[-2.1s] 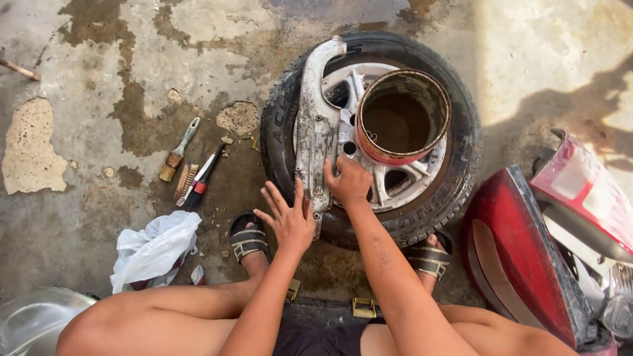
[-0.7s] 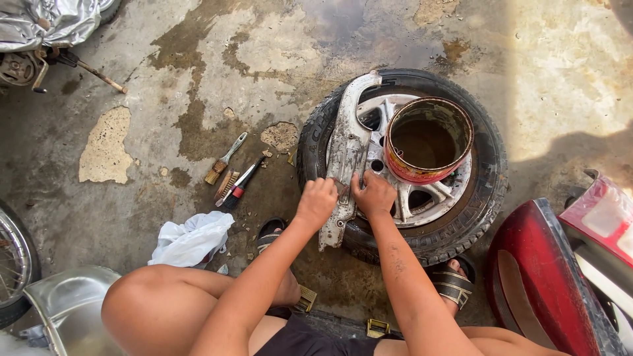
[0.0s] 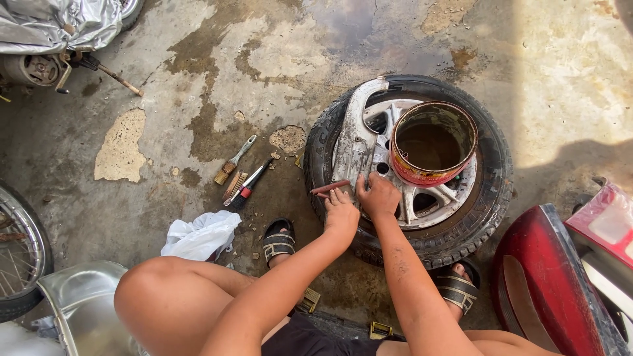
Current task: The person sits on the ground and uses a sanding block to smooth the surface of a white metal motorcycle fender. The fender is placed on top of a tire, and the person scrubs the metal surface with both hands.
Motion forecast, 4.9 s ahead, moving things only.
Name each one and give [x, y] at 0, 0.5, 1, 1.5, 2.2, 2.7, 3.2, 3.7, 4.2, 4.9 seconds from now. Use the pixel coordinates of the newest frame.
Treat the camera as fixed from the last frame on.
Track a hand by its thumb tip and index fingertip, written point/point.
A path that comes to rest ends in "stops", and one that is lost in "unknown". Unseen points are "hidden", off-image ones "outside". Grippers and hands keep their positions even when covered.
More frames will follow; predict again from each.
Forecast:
reddish-brown sanding block: [331, 191] [336, 187] [336, 187] [339, 182] [338, 180] [340, 173] [344, 158] [340, 149] [340, 156] [343, 161]
left hand: [345, 209]/[343, 194] [342, 217]/[345, 198] [346, 216]/[343, 200] [347, 217]/[346, 201] [364, 220]/[353, 181] [376, 213]/[355, 172] [377, 186]/[358, 156] [376, 165]/[353, 141] [376, 181]/[356, 152] [374, 187]/[357, 159]
right hand: [358, 176]/[371, 189] [360, 176]/[371, 190] [359, 176]/[371, 190] [360, 176]/[371, 189] [361, 177]/[372, 190] [366, 177]/[375, 192] [371, 169]/[377, 186] [375, 168]/[381, 184] [367, 166]/[378, 173] [427, 111]/[436, 123]

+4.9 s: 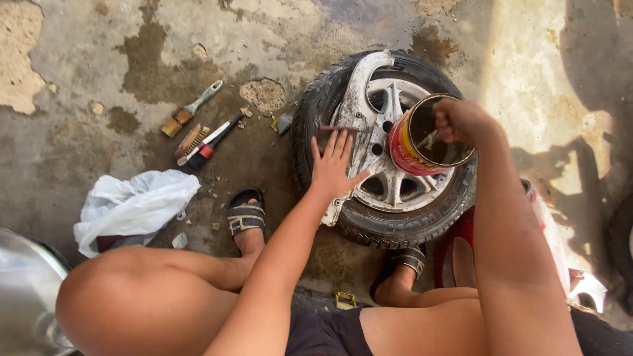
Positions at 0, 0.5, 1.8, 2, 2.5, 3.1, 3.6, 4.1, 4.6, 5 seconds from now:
reddish-brown sanding block: [338, 136] [326, 170] [337, 121] [329, 155] [340, 152] [333, 185] [335, 175] [343, 153] [344, 139] [344, 150]
left hand: [370, 171]/[351, 136] [359, 212]/[340, 172] [354, 148]/[350, 121] [344, 184]/[343, 156] [356, 180]/[354, 152] [350, 219]/[346, 185] [356, 206]/[347, 173] [364, 184]/[355, 155] [363, 168]/[356, 139] [365, 183]/[355, 149]
right hand: [435, 103]/[443, 117] [346, 117]/[346, 120] [378, 143]/[372, 132] [380, 144]/[373, 132] [383, 142]/[379, 127] [387, 141]/[380, 128] stops

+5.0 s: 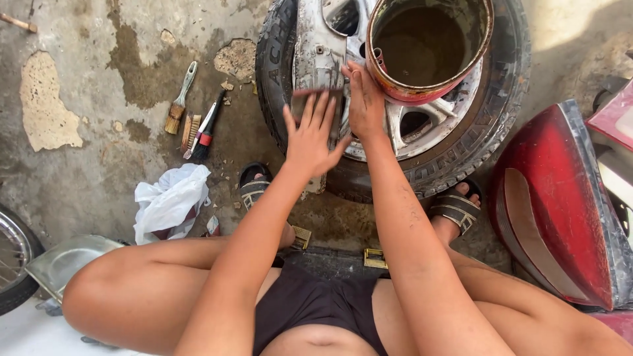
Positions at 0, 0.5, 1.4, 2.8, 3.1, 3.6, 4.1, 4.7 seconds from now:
reddish-brown sanding block: [316, 104] [307, 150] [307, 78] [310, 90] [314, 124] [317, 149] [313, 116] [306, 71]
left hand: [351, 137]/[334, 97] [341, 178]/[325, 142] [345, 104]/[326, 70] [352, 125]/[328, 87] [353, 161]/[330, 120] [354, 184]/[334, 146] [347, 150]/[331, 113] [339, 93]/[325, 63]

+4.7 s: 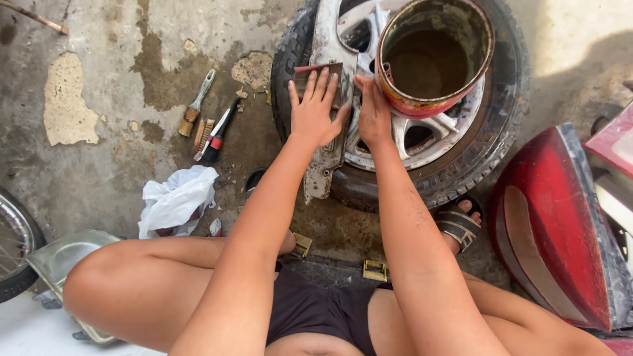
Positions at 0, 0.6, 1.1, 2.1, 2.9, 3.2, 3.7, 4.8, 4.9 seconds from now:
reddish-brown sanding block: [318, 81] [304, 147] [310, 160] [310, 153] [312, 161] [315, 138] [319, 95] [327, 148] [323, 162]
left hand: [348, 104]/[336, 75] [337, 172]/[321, 141] [340, 185]/[327, 154] [343, 185]/[328, 149] [347, 198]/[329, 159] [348, 171]/[331, 136] [358, 129]/[337, 92] [366, 193]/[343, 143] [364, 204]/[339, 158]

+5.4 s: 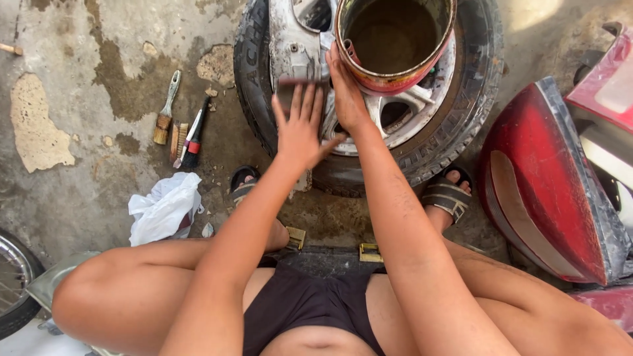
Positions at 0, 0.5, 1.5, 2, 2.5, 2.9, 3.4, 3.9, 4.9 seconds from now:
reddish-brown sanding block: [302, 94] [303, 144] [308, 91] [302, 161] [312, 152] [321, 94] [314, 147] [311, 126] [308, 130]
left hand: [347, 136]/[320, 88] [345, 178]/[322, 139] [355, 124]/[325, 87] [353, 197]/[317, 157] [349, 197]/[330, 151] [363, 135]/[341, 93] [354, 178]/[332, 140] [354, 158]/[327, 121] [344, 157]/[325, 123]
right hand: [333, 62]/[334, 41] [339, 66]/[330, 47] [341, 63]/[326, 49] [319, 71]/[321, 57] [332, 72]/[328, 61] [341, 68]/[328, 63] [345, 62]/[330, 56] [344, 67]/[329, 53] [340, 69]/[329, 56]

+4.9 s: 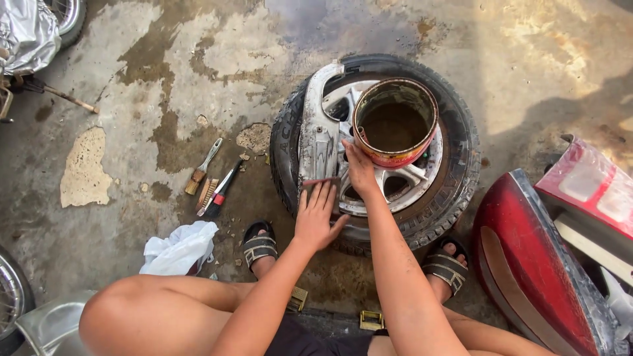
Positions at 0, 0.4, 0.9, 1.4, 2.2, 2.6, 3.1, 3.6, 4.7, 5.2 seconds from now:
white metal motorcycle fender: [318, 142] [319, 144] [319, 142] [318, 143] [319, 146] [328, 182] [335, 184] [330, 176] stops
reddish-brown sanding block: [320, 191] [321, 186] [328, 174] [313, 164] [306, 173] [329, 209] [327, 219] [325, 192] [315, 164] [318, 140]
left hand: [348, 216]/[335, 187] [353, 212]/[336, 181] [358, 196]/[341, 169] [342, 184]/[326, 159] [328, 194]/[322, 170] [338, 231]/[344, 220] [349, 252]/[338, 227] [351, 226]/[339, 188] [343, 175]/[327, 153] [351, 153]/[327, 129]
right hand: [350, 147]/[342, 138] [351, 146]/[344, 139] [357, 148]/[345, 141] [341, 156]/[337, 145] [326, 145]/[343, 139] [333, 177]/[347, 171] [349, 199]/[347, 187] [355, 189]/[352, 180] [346, 196]/[351, 184] [347, 198]/[352, 185]

